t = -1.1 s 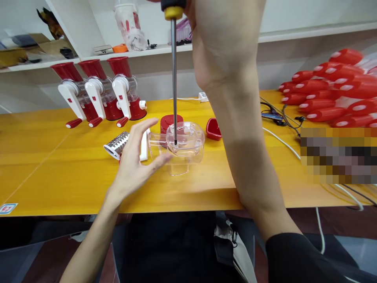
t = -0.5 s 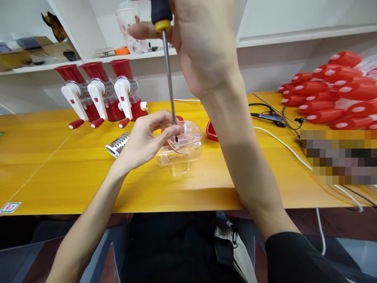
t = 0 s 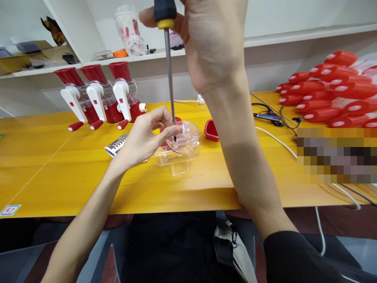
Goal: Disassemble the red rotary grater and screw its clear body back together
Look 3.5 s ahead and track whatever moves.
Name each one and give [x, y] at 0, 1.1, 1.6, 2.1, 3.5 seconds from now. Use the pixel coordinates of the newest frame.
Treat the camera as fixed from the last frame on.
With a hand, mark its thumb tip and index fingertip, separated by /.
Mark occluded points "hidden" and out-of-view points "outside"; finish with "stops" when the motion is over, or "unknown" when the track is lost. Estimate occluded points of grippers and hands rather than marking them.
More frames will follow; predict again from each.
left hand: [190, 130]/[171, 132] [186, 129]/[173, 133] [183, 147]/[177, 121] [179, 152]/[177, 124] [179, 152]/[176, 124]

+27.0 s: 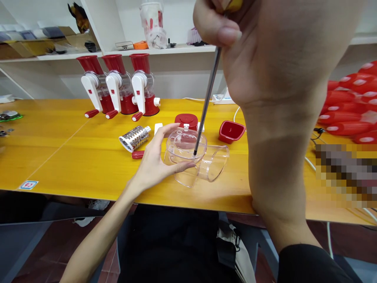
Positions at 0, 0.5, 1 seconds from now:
left hand: [196, 167]/[181, 127] [193, 165]/[180, 125] [190, 158]/[190, 141]

